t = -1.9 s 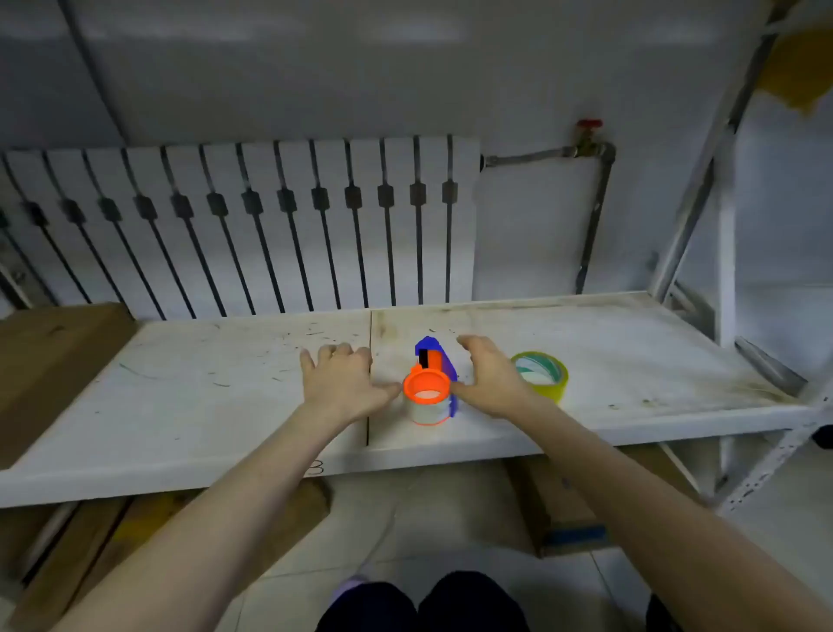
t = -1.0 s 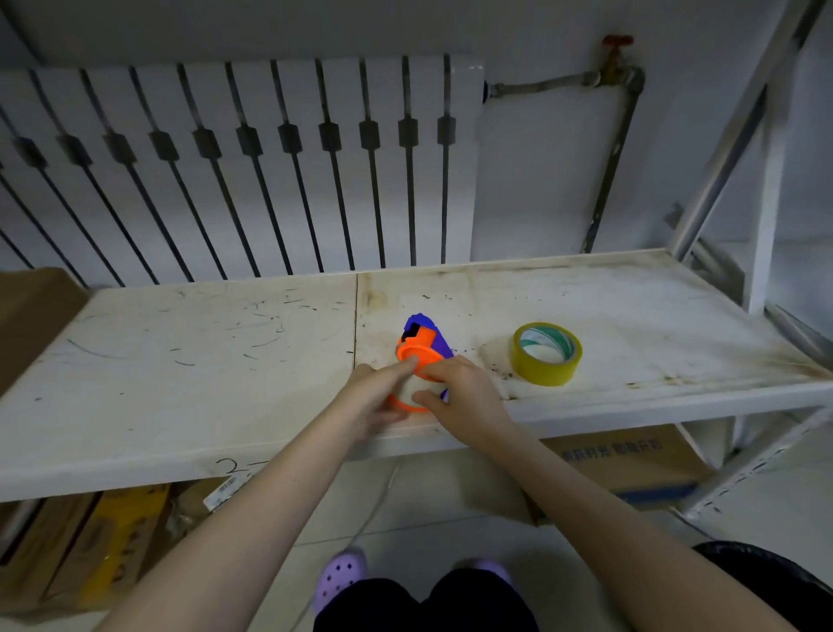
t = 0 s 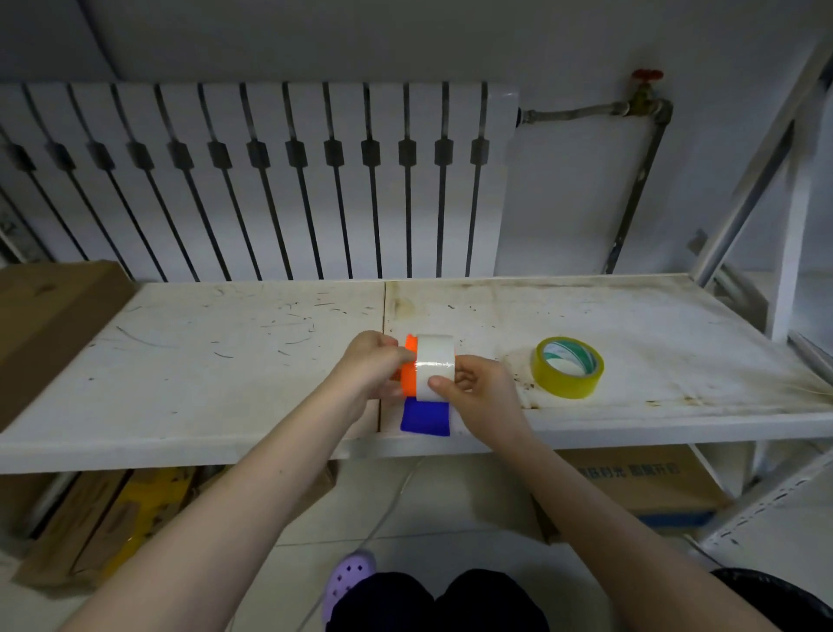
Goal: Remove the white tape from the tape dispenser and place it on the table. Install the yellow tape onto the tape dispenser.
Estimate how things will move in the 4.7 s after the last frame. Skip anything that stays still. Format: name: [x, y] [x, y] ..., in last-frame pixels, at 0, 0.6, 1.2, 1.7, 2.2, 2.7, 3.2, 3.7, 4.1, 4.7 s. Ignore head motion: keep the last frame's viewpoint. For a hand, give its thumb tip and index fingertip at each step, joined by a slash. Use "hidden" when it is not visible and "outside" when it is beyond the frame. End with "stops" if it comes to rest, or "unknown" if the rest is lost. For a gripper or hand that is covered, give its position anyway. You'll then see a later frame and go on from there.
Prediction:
orange and blue tape dispenser: [422, 390] [422, 386] [466, 372] [473, 367] [464, 370] [436, 369] [424, 363] [427, 353] [428, 344] [441, 350]
white tape roll: [435, 367] [485, 367] [637, 339] [646, 355] stops
yellow tape roll: [568, 366] [568, 366] [568, 366] [568, 366] [571, 359] [534, 358] [476, 353] [466, 347] [471, 348] [475, 355]
left hand: [415, 353]/[405, 343] [407, 361]/[410, 361] [448, 357]/[461, 353] [453, 355]/[465, 350] [441, 359]/[449, 354] [418, 356]/[426, 350] [405, 357]/[411, 349] [426, 358]/[418, 343] [427, 363]/[424, 348] [424, 371]/[424, 361]
right hand: [430, 378]/[432, 371] [489, 380]/[483, 379] [650, 355]/[642, 340] [653, 367]/[649, 356] [541, 354]/[550, 374] [550, 342]/[565, 354] [512, 347]/[492, 361] [490, 342]/[471, 354] [496, 345]/[476, 355] [500, 350]/[484, 363]

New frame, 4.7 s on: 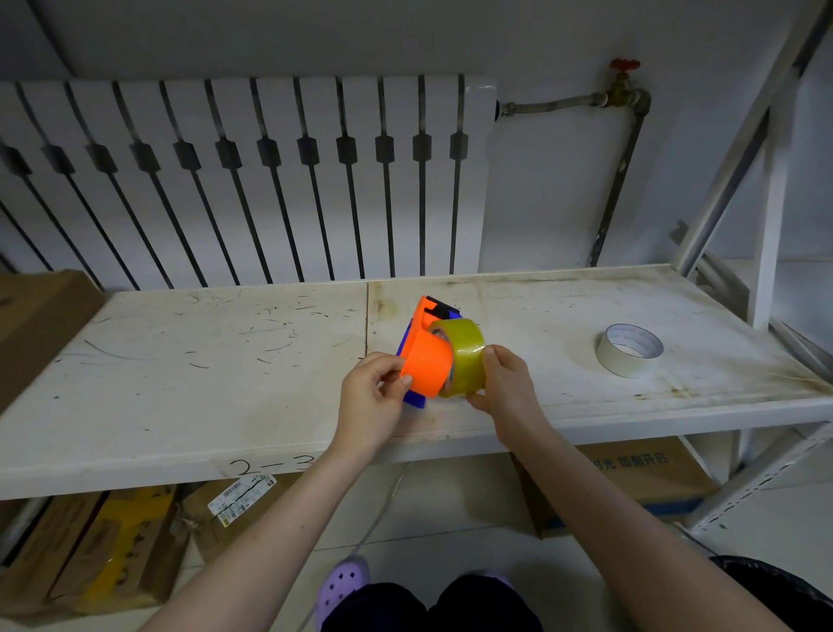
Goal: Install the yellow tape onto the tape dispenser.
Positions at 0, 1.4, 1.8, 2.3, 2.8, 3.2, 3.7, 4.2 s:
orange and blue tape dispenser: [424, 353] [439, 386] [441, 383] [441, 377] [437, 399] stops
yellow tape roll: [459, 357] [442, 369] [435, 367] [434, 368] [429, 401] stops
left hand: [407, 376]/[407, 365] [420, 358]/[439, 358] [436, 377]/[439, 361] [436, 381]/[438, 365] [427, 376]/[431, 399] [434, 402]/[441, 397] [426, 395]/[424, 395] [425, 384]/[429, 384]
right hand: [484, 351]/[468, 365] [454, 391]/[448, 383] [465, 364]/[458, 389] [436, 410]/[448, 383] [429, 445]/[441, 429] [434, 414]/[435, 414] [450, 396]/[461, 388] [435, 405]/[449, 377]

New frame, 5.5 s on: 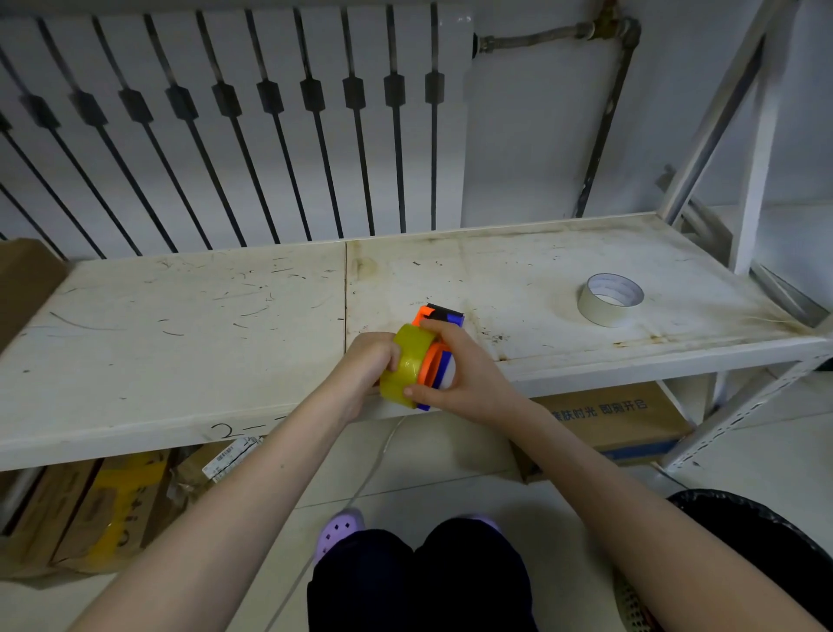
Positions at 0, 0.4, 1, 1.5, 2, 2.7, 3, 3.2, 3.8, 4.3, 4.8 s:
left hand: [405, 364]/[409, 356] [399, 350]/[401, 352] [405, 335]/[412, 340] [403, 353]/[403, 351] [396, 341]/[397, 342] [389, 363]/[388, 358] [387, 358]/[398, 354] [396, 321]/[402, 334] [398, 319]/[401, 336] [406, 326]/[398, 333] [399, 353]/[399, 352]
right hand: [404, 388]/[420, 322] [399, 408]/[412, 335] [400, 383]/[418, 323] [405, 373]/[416, 323] [401, 393]/[415, 328] [399, 384]/[414, 312] [403, 348]/[414, 326] [394, 372]/[423, 310] [396, 366]/[408, 342] [389, 407]/[414, 325] [400, 392]/[417, 326]

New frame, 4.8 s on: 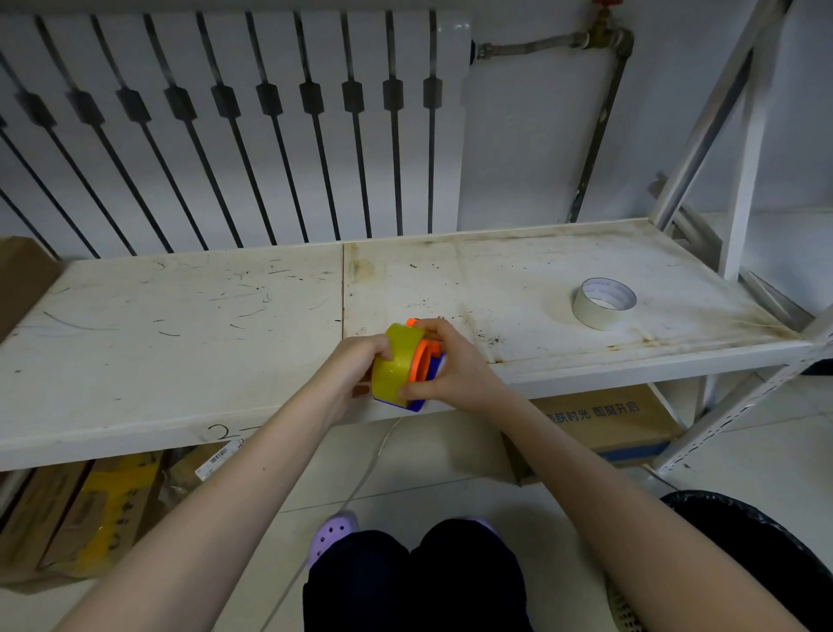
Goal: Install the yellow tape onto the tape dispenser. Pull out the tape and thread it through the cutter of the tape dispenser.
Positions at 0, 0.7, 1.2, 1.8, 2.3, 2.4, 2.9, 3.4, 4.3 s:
orange and blue tape dispenser: [413, 366] [411, 362] [410, 363] [410, 368] [401, 378] [399, 378] [401, 367] stops
yellow tape roll: [397, 365] [389, 372] [392, 372] [399, 368] [393, 371] [392, 369] [390, 349] [383, 343] [380, 357]
left hand: [398, 354]/[398, 354] [386, 341]/[388, 349] [388, 344]/[389, 346] [400, 362]/[412, 362] [417, 378]/[407, 358] [420, 370]/[405, 353] [416, 357]/[391, 324] [404, 339]/[389, 336] [388, 368]/[372, 333]
right hand: [397, 393]/[414, 328] [386, 406]/[405, 335] [393, 413]/[402, 332] [398, 332]/[396, 317] [401, 319]/[398, 329] [404, 317]/[401, 326] [412, 302]/[404, 312] [377, 283]/[367, 301] [444, 275]/[432, 289]

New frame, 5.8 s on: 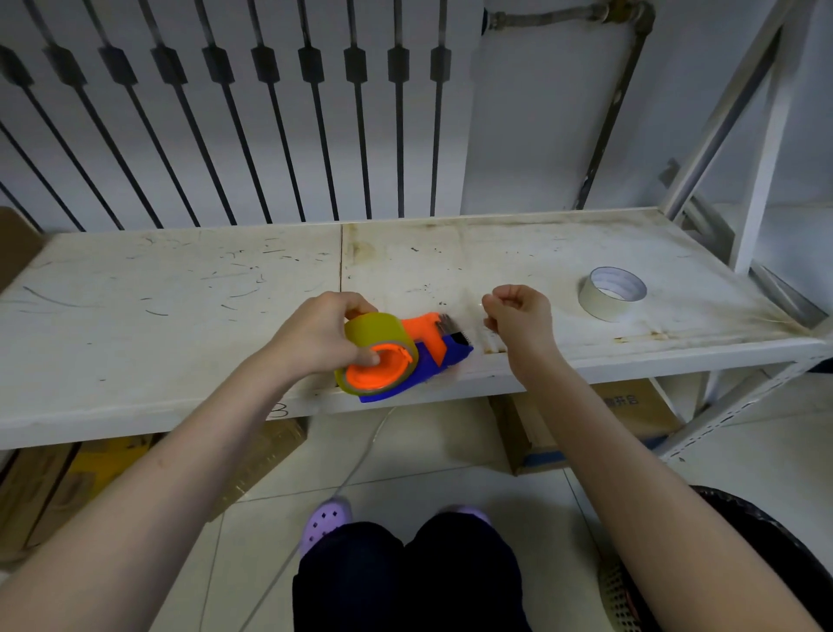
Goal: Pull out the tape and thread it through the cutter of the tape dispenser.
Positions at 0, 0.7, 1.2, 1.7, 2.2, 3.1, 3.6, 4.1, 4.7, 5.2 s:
left hand: [383, 359]/[378, 315] [446, 331]/[448, 324] [432, 329]/[450, 334] [431, 336]/[457, 349] [425, 339]/[460, 359] [449, 353]/[457, 362] [454, 347]/[450, 348] [450, 338]/[446, 337] [465, 352]/[442, 329] [459, 351]/[445, 330]
right hand: [488, 298]/[491, 295] [498, 312]/[506, 306] [491, 328]/[507, 322] [491, 348]/[502, 342] [488, 362]/[510, 358] [489, 358]/[506, 367] [470, 345]/[500, 350] [463, 342]/[502, 336] [463, 330]/[485, 312] [458, 328]/[489, 312]

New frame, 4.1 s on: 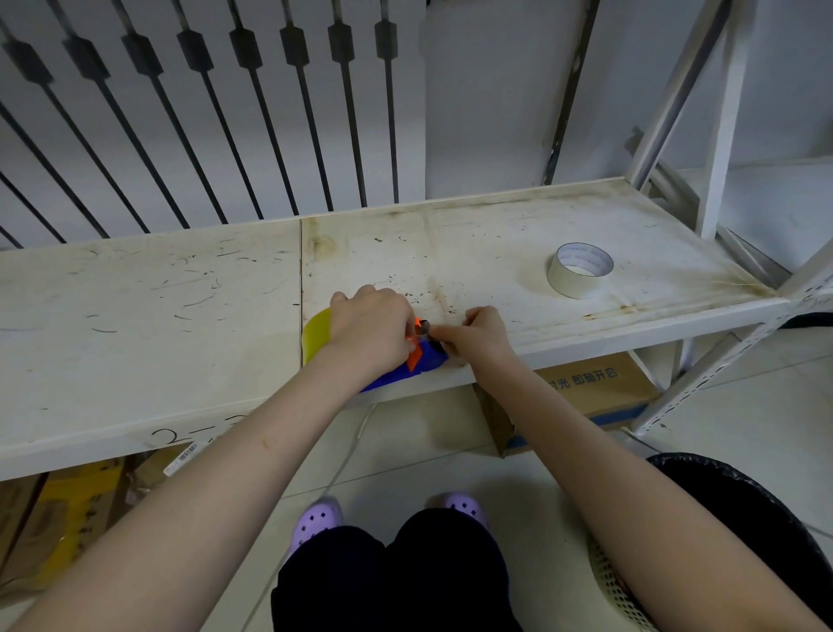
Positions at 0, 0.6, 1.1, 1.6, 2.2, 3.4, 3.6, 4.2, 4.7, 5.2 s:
left hand: [414, 331]/[411, 330] [431, 344]/[404, 322] [424, 343]/[407, 323] [426, 346]/[407, 330] [406, 330]/[408, 344] [452, 363]/[419, 333] [450, 362]/[424, 327] [445, 364]/[424, 330] [428, 353]/[416, 310] [420, 357]/[414, 309]
right hand: [429, 333]/[468, 324] [429, 321]/[450, 301] [423, 320]/[455, 300] [437, 329]/[463, 309] [439, 322]/[471, 304] [454, 341]/[487, 328] [460, 328]/[482, 322] [467, 331]/[467, 343] [461, 322]/[456, 329] [459, 298]/[448, 312]

